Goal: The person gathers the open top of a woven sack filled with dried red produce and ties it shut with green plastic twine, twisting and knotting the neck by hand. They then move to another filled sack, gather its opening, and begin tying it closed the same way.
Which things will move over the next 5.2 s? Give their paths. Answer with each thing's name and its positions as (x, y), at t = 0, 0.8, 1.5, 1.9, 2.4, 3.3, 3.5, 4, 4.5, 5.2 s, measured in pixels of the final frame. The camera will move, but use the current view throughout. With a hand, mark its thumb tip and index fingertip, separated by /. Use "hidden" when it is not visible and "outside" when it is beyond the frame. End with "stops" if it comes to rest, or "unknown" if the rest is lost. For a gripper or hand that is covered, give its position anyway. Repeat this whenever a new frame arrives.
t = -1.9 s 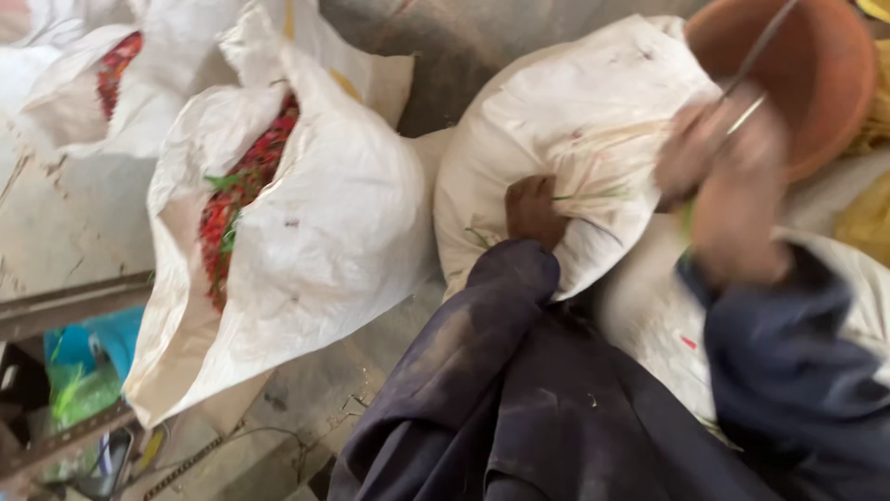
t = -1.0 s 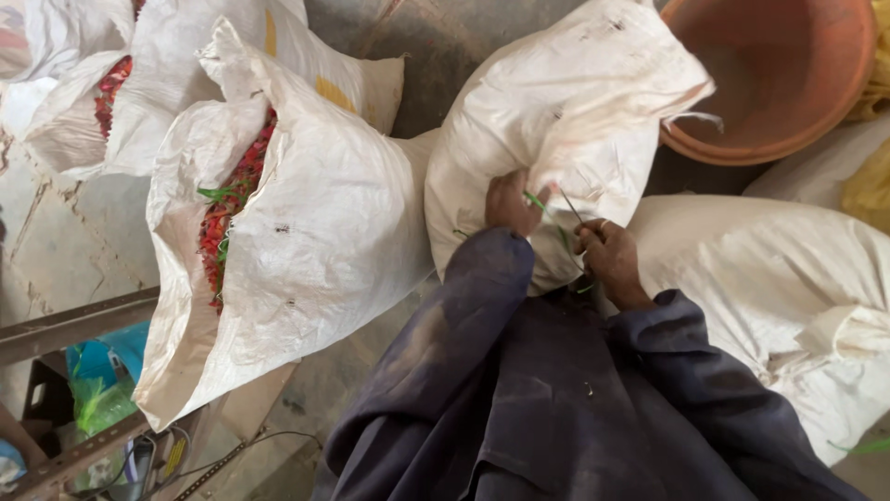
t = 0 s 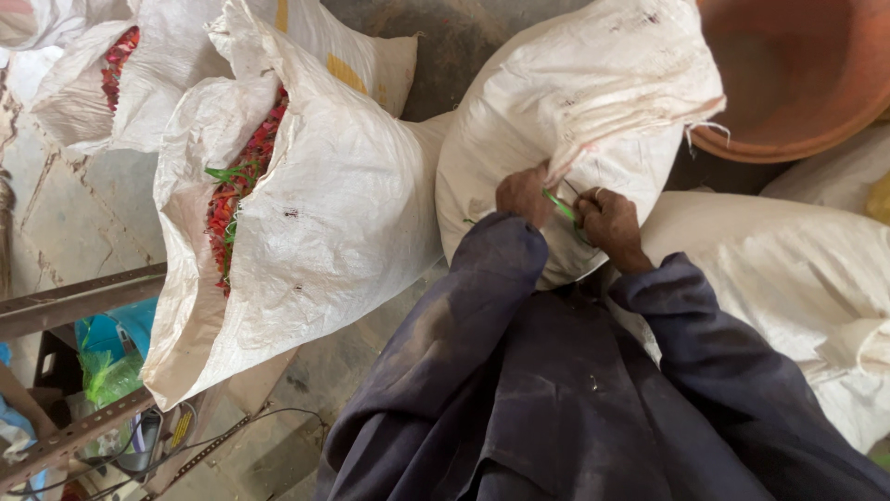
long metal sack needle: (574, 192) hidden hidden hidden (521, 101) (714, 69) (814, 52) (581, 173) (543, 124) (561, 80)
green plastic twine: (560, 206) (552, 192) (548, 155) (546, 134) (518, 141) (641, 101) (599, 151) (562, 179) (568, 186) (549, 158)
left hand: (559, 178)/(555, 167) (552, 179)/(552, 146) (543, 198)/(554, 158) (542, 201)/(552, 161) (547, 201)/(552, 158) (550, 173)/(553, 147) (555, 158)/(547, 133) (551, 143)/(550, 131) (558, 162)/(570, 125) (544, 136)/(542, 123)
right hand: (584, 205)/(578, 206) (569, 185)/(562, 175) (538, 103)/(544, 109) (548, 77)/(551, 86) (519, 122)/(537, 126) outside/(767, 11) (765, 148)/(755, 152) (597, 198)/(589, 201) (574, 137)/(575, 127) (580, 145)/(581, 140)

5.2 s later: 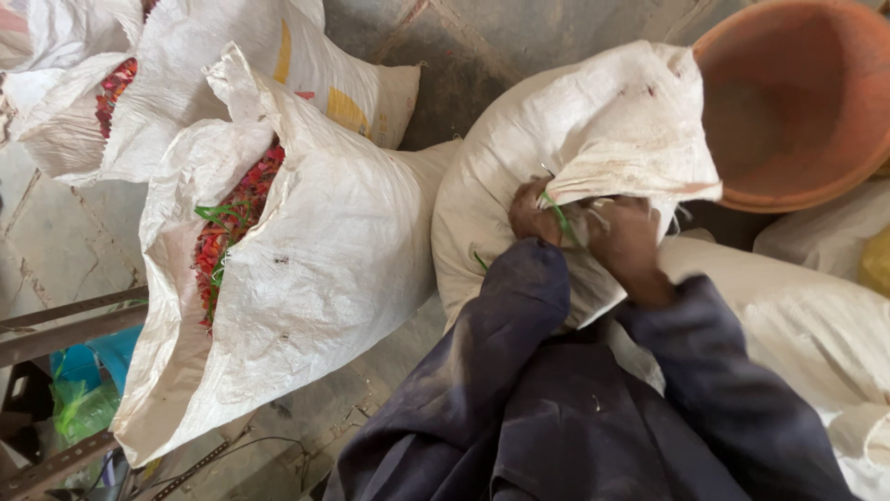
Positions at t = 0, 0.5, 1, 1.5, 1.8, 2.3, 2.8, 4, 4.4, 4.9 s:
white woven sack with gathered top: (563, 181) (561, 181) (567, 181) (559, 172) (570, 183) (573, 178) (569, 173) (554, 169) (558, 172) (562, 163)
long metal sack needle: (573, 138) (593, 102) (618, 165) (648, 242) (624, 217) (599, 191) hidden hidden hidden outside
green plastic twine: (559, 217) (568, 157) (576, 162) (587, 193) (594, 213) (585, 216) (588, 211) (581, 180) (589, 175) (643, 67)
left hand: (552, 190)/(551, 177) (565, 206)/(563, 178) (570, 207)/(565, 174) (606, 154)/(577, 134) (585, 153)/(573, 145) (583, 165)/(572, 142) (593, 179)/(594, 148) (581, 172)/(577, 141) (586, 177)/(585, 143) (596, 162)/(581, 115)
right hand: (592, 206)/(594, 201) (593, 78)/(598, 80) (617, 101)/(614, 101) (658, 197)/(647, 200) (641, 224)/(639, 220) (606, 212)/(597, 211) (594, 164)/(600, 148) (575, 115)/(580, 114) (580, 98)/(587, 99) outside

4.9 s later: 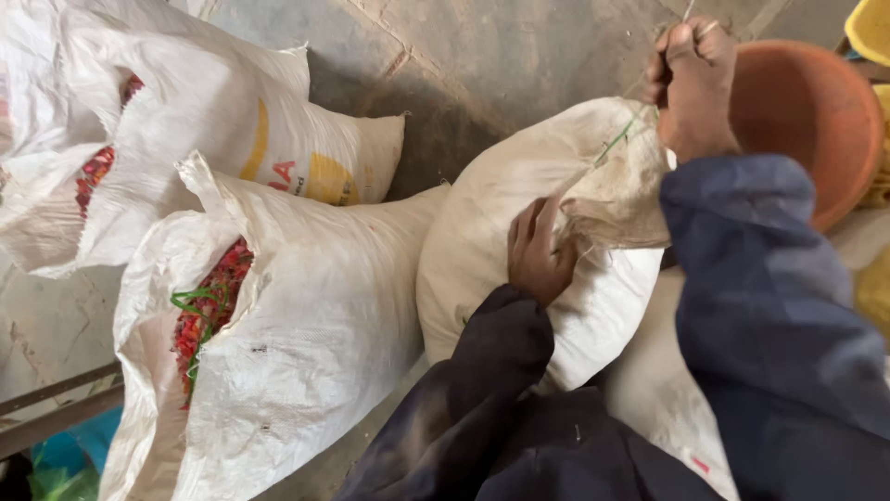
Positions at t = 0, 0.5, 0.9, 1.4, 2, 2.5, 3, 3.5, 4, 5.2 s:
white woven sack with gathered top: (542, 237) (557, 246) (555, 252) (515, 273) (557, 264) (544, 279) (503, 259) (536, 260) (546, 281) (547, 288)
long metal sack needle: (687, 17) (732, 29) hidden hidden hidden hidden (487, 204) (566, 244) (670, 297) hidden
green plastic twine: (615, 141) (670, 128) (626, 148) (578, 208) (613, 251) (608, 235) (604, 220) (600, 204) (601, 263) (584, 264)
left hand: (577, 234)/(558, 191) (634, 162)/(634, 134) (586, 176)/(589, 164) (586, 340)/(580, 321) (595, 81)/(597, 93) (616, 134)/(612, 77) (549, 293)/(548, 285) (560, 179)/(562, 160) (594, 151)/(593, 171) (565, 220)/(564, 213)
right hand: (692, 24)/(675, 42) (707, 52)/(693, 68) (684, 79)/(676, 78) (647, 87)/(646, 92) (666, 276)/(658, 276) (537, 264)/(543, 255) (498, 181)/(499, 166) (618, 192)/(634, 186) (620, 294)/(611, 309) (608, 297)/(595, 288)

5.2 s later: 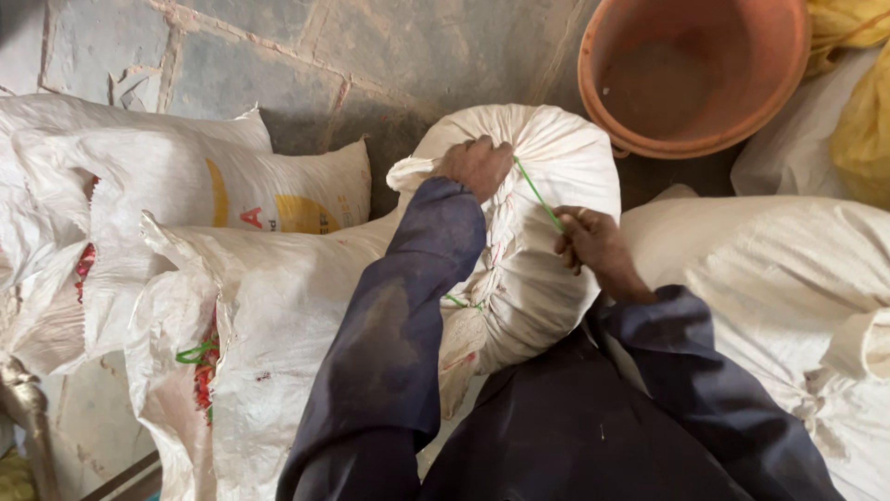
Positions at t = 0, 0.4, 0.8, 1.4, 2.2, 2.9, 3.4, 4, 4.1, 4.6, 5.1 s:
white woven sack with gathered top: (512, 230) (511, 223) (494, 207) (484, 205) (476, 215) (476, 215) (480, 216) (482, 214) (482, 213) (485, 215) (489, 220)
long metal sack needle: hidden (528, 183) (530, 187) (532, 180) (501, 136) hidden hidden hidden hidden hidden hidden
green plastic twine: (537, 195) (521, 188) (522, 182) (515, 177) (521, 182) (507, 130) (506, 152) (502, 150) (501, 153) (495, 139) (497, 146)
left hand: (507, 160)/(504, 155) (516, 162)/(512, 161) (510, 173)/(509, 154) (508, 176)/(510, 161) (508, 178)/(509, 162) (505, 172)/(506, 160) (502, 175)/(499, 161) (488, 183)/(501, 162) (487, 180)/(499, 158) (455, 173)/(486, 155) (460, 170)/(495, 157)
right hand: (567, 217)/(556, 214) (537, 194)/(530, 188) (541, 195)/(530, 200) (540, 180)/(544, 171) (490, 110)/(498, 110) (501, 105)/(492, 110) (540, 142)/(519, 141) (543, 147)/(526, 143) (541, 154)/(524, 148) (505, 184)/(496, 171) (499, 196)/(482, 179)

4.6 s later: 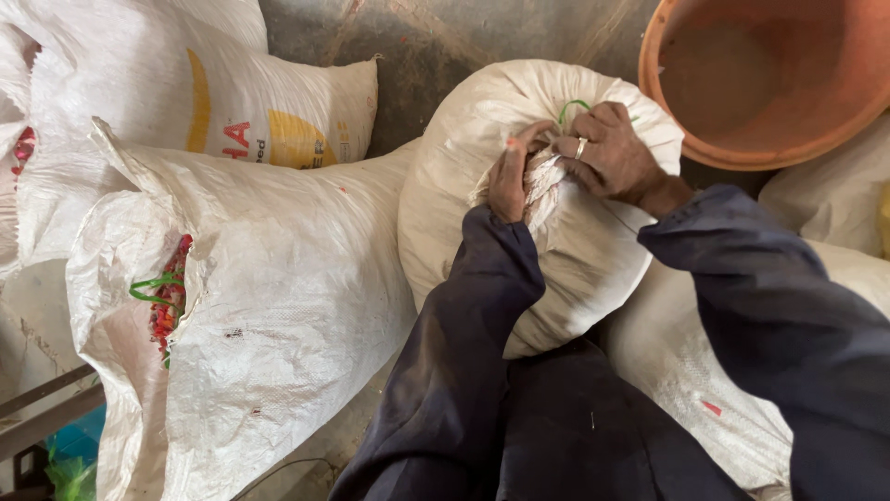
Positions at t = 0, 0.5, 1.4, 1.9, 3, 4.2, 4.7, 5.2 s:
white woven sack with gathered top: (537, 202) (541, 207) (541, 208) (539, 218) (532, 214) (376, 324) stops
green plastic twine: (572, 111) (581, 123) (581, 123) (581, 170) hidden (396, 327) stops
tangled bunch of green twine: (157, 292) (157, 292) (157, 292) (157, 292) (157, 292) (107, 302) outside outside
left hand: (509, 140)/(548, 125) (514, 137)/(556, 130) (542, 158)/(555, 137) (561, 167)/(568, 137) (515, 232)/(521, 199) (26, 264)/(26, 257) outside outside
right hand: (562, 166)/(557, 149) (555, 180)/(544, 157) (560, 175)/(564, 171) (631, 136)/(617, 142) (650, 268)/(641, 248) (329, 380)/(323, 373) (163, 421)/(170, 410) outside

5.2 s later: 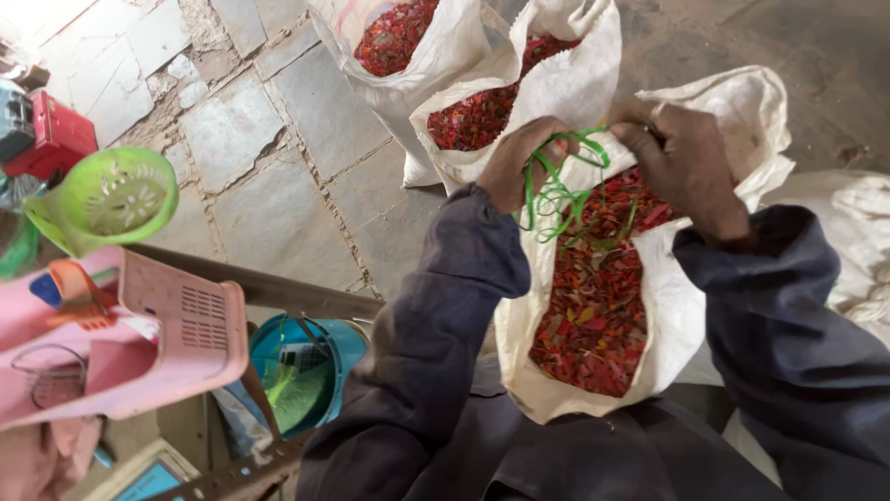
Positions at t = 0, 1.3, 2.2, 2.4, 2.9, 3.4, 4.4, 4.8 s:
long metal sack needle: hidden hidden hidden hidden outside (797, 332) hidden hidden
tangled bunch of green twine: (563, 188) (388, 16) (404, 45) (404, 45) (404, 45) hidden hidden hidden
long strand of green twine: (595, 146) (682, 202) (613, 275) (612, 278) (682, 319) (699, 355) outside (783, 275)
left hand: (563, 147)/(566, 148) (417, 17)/outside (433, 141)/(435, 119) (431, 148)/(425, 119) (640, 271)/(651, 256) (704, 327)/(699, 311) (724, 367)/(714, 350) (528, 375)/(536, 382)
right hand: (629, 137)/(652, 141) (687, 247)/(680, 249) (783, 382)/(774, 384) (807, 380)/(798, 384) (874, 292)/(796, 295) (763, 333)/(750, 318) outside (765, 70)/(766, 75)

